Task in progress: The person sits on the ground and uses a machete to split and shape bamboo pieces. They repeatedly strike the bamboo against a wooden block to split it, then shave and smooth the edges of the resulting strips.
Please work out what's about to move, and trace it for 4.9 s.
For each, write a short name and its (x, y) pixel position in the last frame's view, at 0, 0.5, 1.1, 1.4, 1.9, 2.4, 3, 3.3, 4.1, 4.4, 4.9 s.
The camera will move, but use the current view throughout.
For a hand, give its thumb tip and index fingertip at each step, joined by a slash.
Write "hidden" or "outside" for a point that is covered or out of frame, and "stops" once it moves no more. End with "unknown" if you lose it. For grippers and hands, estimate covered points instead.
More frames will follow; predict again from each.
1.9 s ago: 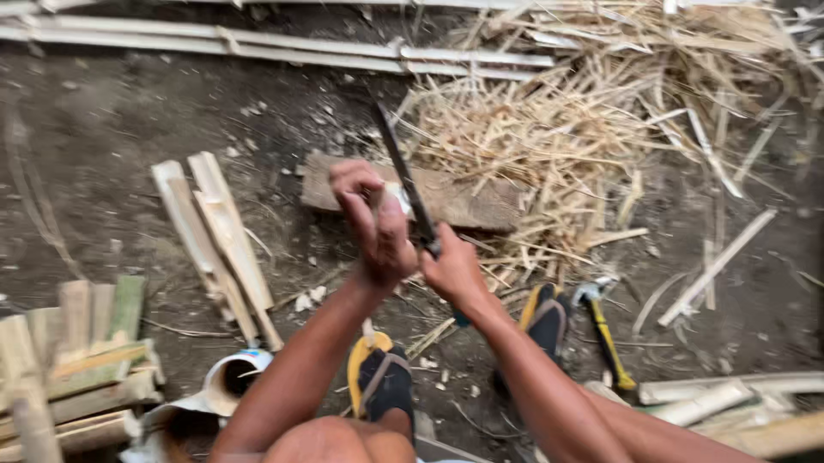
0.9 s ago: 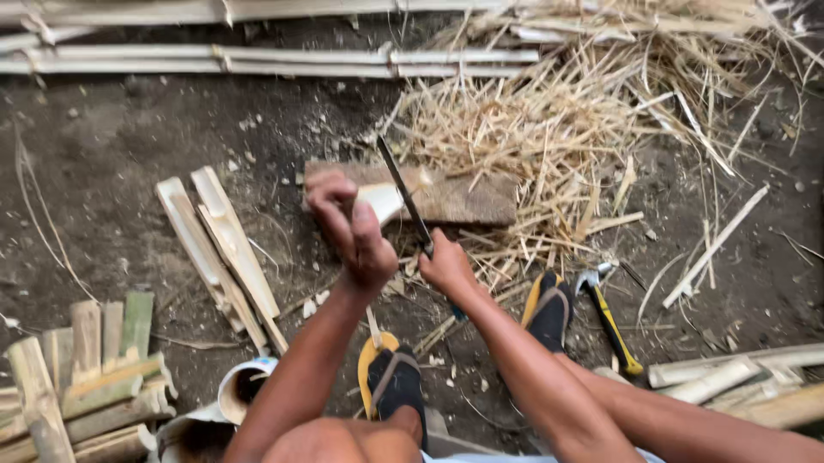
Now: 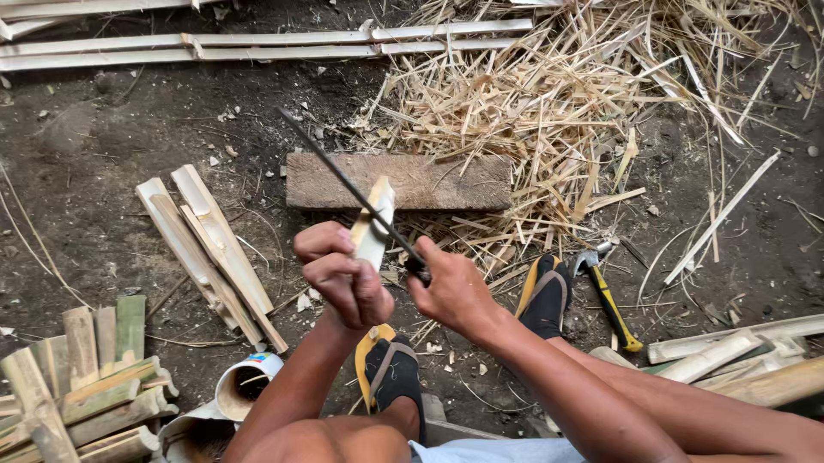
machete with blue handle: (360, 199) (351, 193) (397, 219) (358, 210) (328, 216) (359, 205) (362, 249) (376, 191) (445, 183) (423, 208) (372, 173)
wide split bamboo piece: (372, 229) (347, 227) (346, 230) (334, 227) (360, 216) (353, 227) (351, 218) (348, 217) (331, 172) (362, 180) (350, 204)
left hand: (365, 264)/(345, 264) (340, 258)/(318, 255) (327, 257)/(311, 252) (302, 249)/(281, 245) (348, 258)/(328, 253) (338, 254)/(318, 250) (332, 253)/(308, 251) (325, 246)/(301, 246) (295, 166)/(288, 156) (355, 186)/(338, 186) (361, 210)/(332, 218)
right hand: (411, 276)/(418, 265) (408, 272)/(412, 259) (413, 254)/(419, 241) (411, 265)/(414, 249) (409, 292)/(413, 271) (405, 275)/(411, 260) (401, 283)/(408, 270) (403, 259)/(412, 242) (446, 239)/(449, 231) (444, 258)/(454, 246) (414, 257)/(417, 248)

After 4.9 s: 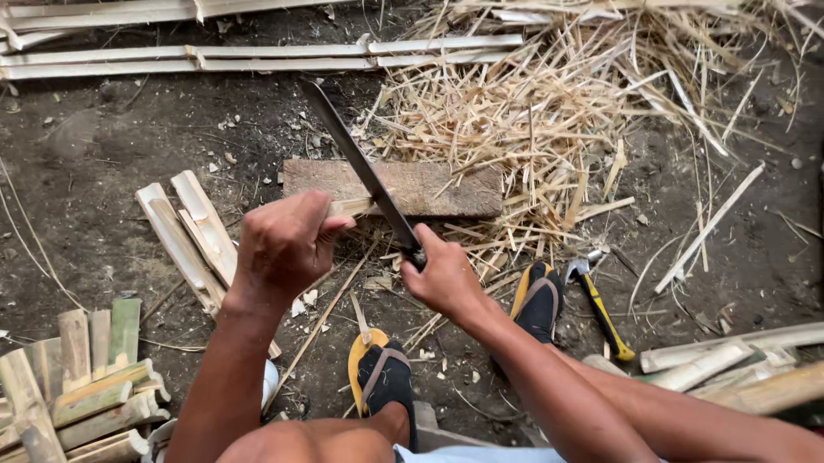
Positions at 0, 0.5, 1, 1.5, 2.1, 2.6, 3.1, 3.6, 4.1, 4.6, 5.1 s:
machete with blue handle: (368, 177) (367, 177) (388, 182) (383, 191) (385, 213) (328, 215) (400, 207) (372, 209) (386, 204) (375, 216) (401, 208)
wide split bamboo piece: (345, 207) (345, 210) (349, 204) (332, 208) (335, 216) (328, 219) (318, 217) (311, 213) (304, 210) (306, 198) (328, 199)
left hand: (355, 214)/(327, 221) (356, 211)/(325, 220) (341, 202)/(315, 212) (324, 207)/(308, 213) (303, 209)/(294, 237) (285, 216)/(277, 236) (261, 208)/(261, 235) (245, 201)/(254, 236) (232, 195)/(241, 229) (243, 184)/(250, 218) (304, 205)/(284, 193)
right hand: (409, 261)/(412, 252) (403, 250)/(412, 235) (421, 246)/(424, 231) (421, 262)/(427, 252) (415, 285)/(415, 244) (397, 299)/(381, 255) (427, 260)/(421, 229) (397, 273)/(394, 230) (413, 264)/(410, 228) (406, 272)/(397, 226) (423, 273)/(427, 246)

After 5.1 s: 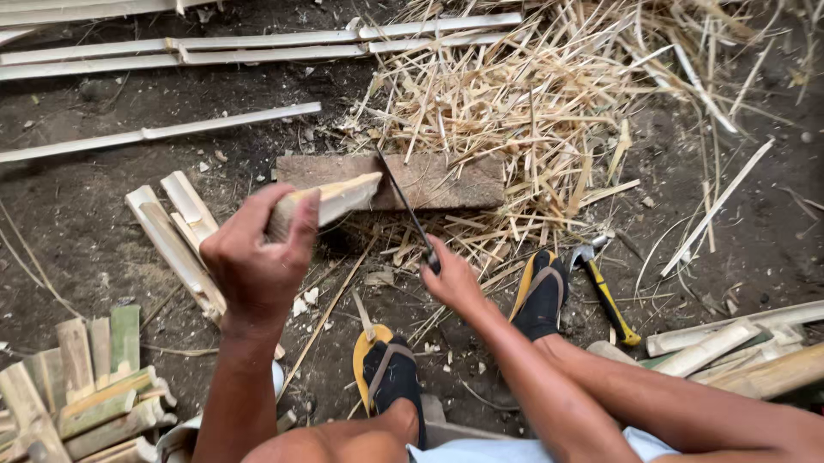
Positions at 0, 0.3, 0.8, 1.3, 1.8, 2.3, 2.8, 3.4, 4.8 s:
machete with blue handle: (406, 206) (423, 231) (362, 199) (385, 204) (358, 217) (412, 213) (369, 165) (366, 172) (373, 175)
wide split bamboo piece: (332, 201) (335, 191) (336, 216) (345, 222) (329, 213) (330, 208) (351, 217) (339, 212) (320, 189)
left hand: (309, 207)/(288, 195) (296, 168)/(290, 161) (318, 234)/(298, 217) (320, 261)/(299, 236) (285, 237)/(272, 218) (301, 229)/(282, 207) (353, 236)/(325, 220) (348, 225)/(323, 209) (312, 198)/(293, 189)
right hand: (429, 271)/(433, 244) (436, 293)/(439, 270) (403, 279)/(408, 264) (421, 274)/(426, 258) (410, 288)/(413, 263) (432, 265)/(440, 250) (406, 272)/(416, 259) (406, 259)/(408, 251) (407, 251)/(412, 235)

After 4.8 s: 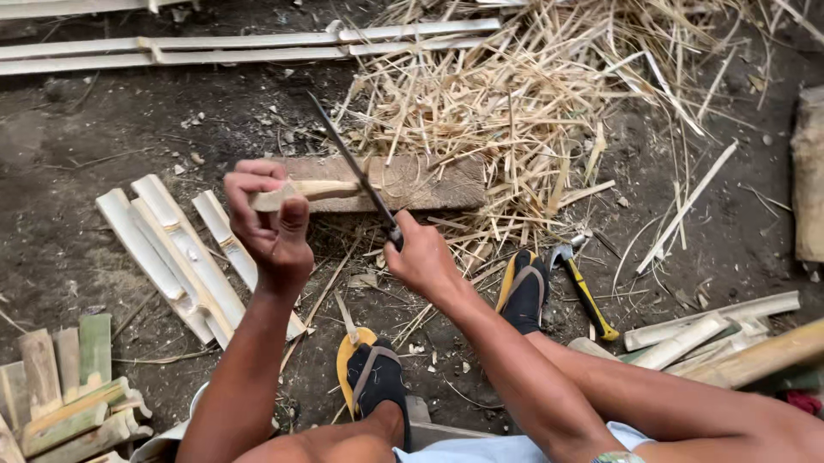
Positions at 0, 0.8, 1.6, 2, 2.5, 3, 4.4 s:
machete with blue handle: (360, 177) (381, 221) (347, 185) (399, 199) (483, 193) (404, 205) (368, 214)
wide split bamboo piece: (309, 193) (331, 212) (323, 200) (362, 225) (307, 159) (325, 192) (335, 214)
left hand: (302, 202)/(282, 193) (311, 223)/(297, 212) (313, 207)/(297, 204) (229, 193)/(287, 199) (343, 162)/(332, 149) (313, 185)/(307, 170) (258, 216)/(285, 232)
right hand: (396, 253)/(401, 236) (398, 266)/(405, 254) (394, 271)/(400, 257) (424, 258)/(434, 244) (469, 243)/(476, 245) (421, 269)/(430, 258) (400, 278)/(405, 267)

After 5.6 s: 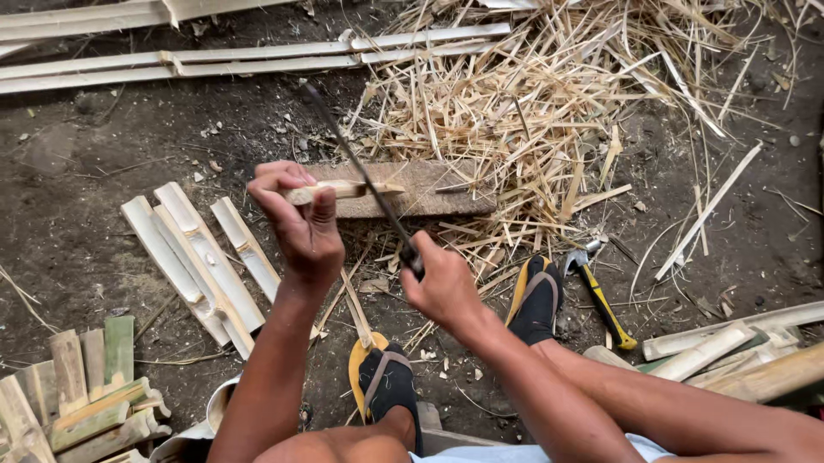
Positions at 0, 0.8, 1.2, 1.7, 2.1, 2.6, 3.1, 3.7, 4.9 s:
machete with blue handle: (367, 183) (408, 198) (408, 198) (408, 200) (422, 216) (352, 207) (349, 206) (379, 223) (352, 209)
wide split bamboo piece: (340, 190) (347, 187) (338, 191) (329, 206) (344, 198) (347, 238) (340, 239) (333, 236) (321, 235)
left hand: (325, 188)/(299, 186) (330, 175)/(300, 177) (322, 188)/(293, 191) (300, 202)/(286, 204) (335, 207)/(328, 187) (342, 249)/(334, 234) (330, 245)/(321, 231) (327, 248)/(320, 237) (311, 259)/(296, 243)
right hand: (412, 271)/(416, 266) (434, 262)/(437, 246) (424, 255)/(431, 244) (425, 258)/(434, 251) (437, 279)/(446, 275) (403, 295)/(409, 278) (402, 297)/(409, 280) (403, 274)/(411, 256) (411, 291)/(414, 272)

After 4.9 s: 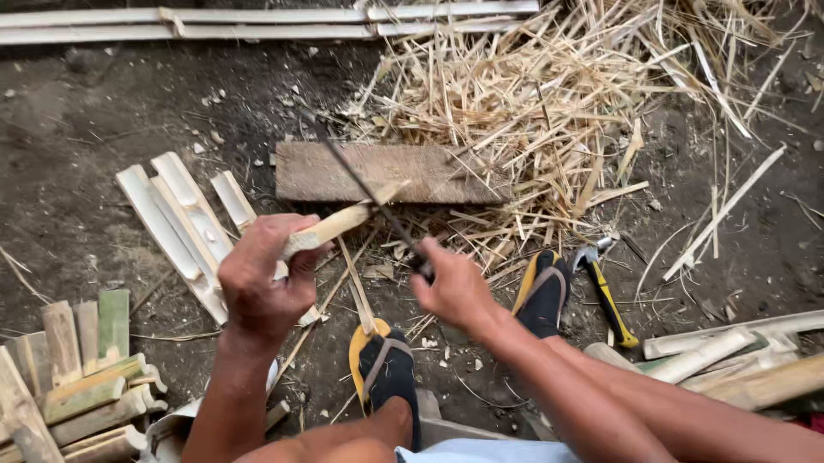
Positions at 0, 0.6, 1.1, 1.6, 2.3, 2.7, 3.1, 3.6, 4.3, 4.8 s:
machete with blue handle: (367, 193) (416, 209) (402, 187) (413, 195) (408, 211) (209, 257) (126, 389) (143, 376) (298, 237) (322, 232)
wide split bamboo piece: (341, 221) (331, 222) (325, 214) (318, 215) (288, 203) (23, 350) (15, 458) (23, 454) outside outside
narrow split bamboo piece with node: (241, 213) (241, 213) (241, 213) (241, 213) (241, 213) (241, 213) (241, 213) (241, 213) (194, 266) (239, 331)
left hand: (329, 245)/(314, 228) (310, 237)/(297, 224) (303, 226)/(290, 221) (295, 213)/(280, 212) (355, 185)/(348, 165) (134, 289)/(67, 324) (93, 414)/(12, 445) (101, 404)/(34, 432) (304, 250)/(264, 246) (318, 287)/(304, 265)
right hand: (421, 282)/(426, 262) (429, 249)/(436, 232) (419, 249)/(431, 237) (434, 245)/(443, 234) (417, 270)/(425, 260) (284, 315)/(296, 296) (218, 406)/(218, 383) (228, 395)/(239, 380) (328, 296)/(344, 287) (375, 298)/(379, 269)

